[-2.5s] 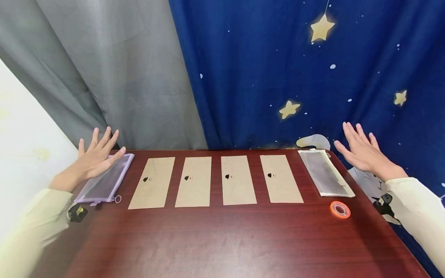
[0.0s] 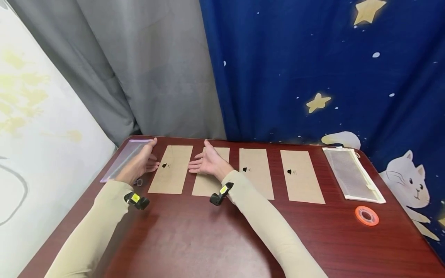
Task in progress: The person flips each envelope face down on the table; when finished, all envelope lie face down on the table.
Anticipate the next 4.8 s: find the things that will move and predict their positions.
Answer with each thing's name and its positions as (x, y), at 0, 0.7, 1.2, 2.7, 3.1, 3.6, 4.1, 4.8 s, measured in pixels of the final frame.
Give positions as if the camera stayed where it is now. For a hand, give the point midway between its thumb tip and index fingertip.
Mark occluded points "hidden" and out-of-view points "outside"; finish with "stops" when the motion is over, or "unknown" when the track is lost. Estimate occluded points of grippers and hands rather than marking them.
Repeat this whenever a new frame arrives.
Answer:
brown paper envelope: (171, 168) (173, 163) (173, 159) (172, 139) (171, 144) (170, 151) (173, 164) (173, 168)
left hand: (151, 149) (157, 154) (155, 151) (159, 152) (160, 157) (156, 159) (154, 165) (154, 169)
right hand: (196, 148) (184, 156) (185, 157) (159, 148) (161, 149) (174, 150) (183, 167) (183, 167)

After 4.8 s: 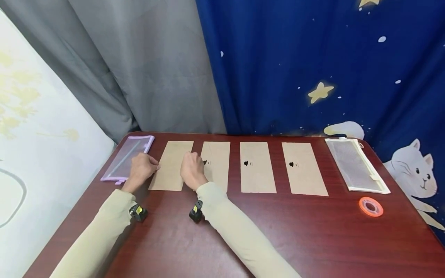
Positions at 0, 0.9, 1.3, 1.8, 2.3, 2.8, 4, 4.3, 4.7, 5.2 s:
brown paper envelope: (214, 166) (214, 166) (214, 167) (214, 159) (215, 155) (208, 154) (209, 142) (207, 143) (208, 150) (211, 160)
left hand: (153, 166) (191, 153) (195, 154) (195, 154) (195, 148) (192, 143) (198, 150) (199, 154) (192, 156) (192, 160)
right hand: (182, 163) (228, 154) (226, 158) (225, 155) (225, 154) (210, 154) (197, 146) (201, 146) (214, 148) (224, 162)

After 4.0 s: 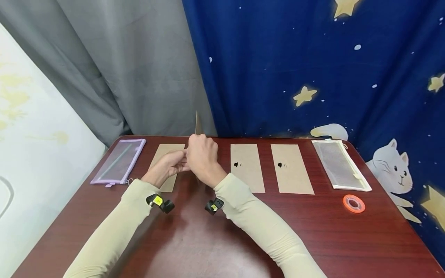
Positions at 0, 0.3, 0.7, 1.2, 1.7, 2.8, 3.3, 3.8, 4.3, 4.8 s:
brown paper envelope: (198, 143) (197, 144) (198, 150) (202, 161) (201, 166) stops
brown paper envelope: (247, 168) (247, 168) (247, 168) (247, 168) (247, 168) (247, 168) (247, 168) (246, 165) (246, 160) (240, 155)
left hand: (189, 152) (189, 155) (183, 157) (183, 161) (183, 166) (217, 157) (222, 156) (224, 155) (224, 153) (221, 145)
right hand: (187, 147) (191, 147) (204, 149) (214, 163) (216, 164) (260, 150) (263, 158) (258, 158) (255, 156) (249, 148)

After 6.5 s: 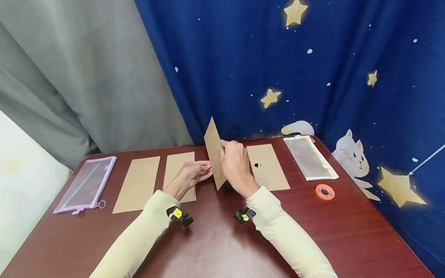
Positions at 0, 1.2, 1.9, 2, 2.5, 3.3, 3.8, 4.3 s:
brown paper envelope: (215, 154) (220, 169) stops
brown paper envelope: (267, 167) (267, 167) (267, 167) (267, 167) (267, 167) (266, 164) (263, 161) (260, 158)
left hand: (207, 165) (202, 171) (204, 169) (208, 164) (236, 153) (242, 156) (242, 155) (243, 149)
right hand: (215, 146) (230, 167) (235, 162) (239, 160) (277, 156) (275, 158) (273, 157) (266, 153)

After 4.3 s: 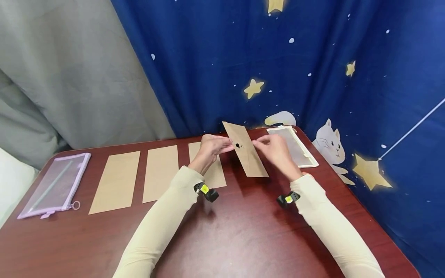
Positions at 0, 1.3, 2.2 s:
brown paper envelope: (244, 150) (243, 140) (247, 158)
left hand: (228, 142) (230, 151) (230, 160)
right hand: (250, 145) (249, 133) (256, 157)

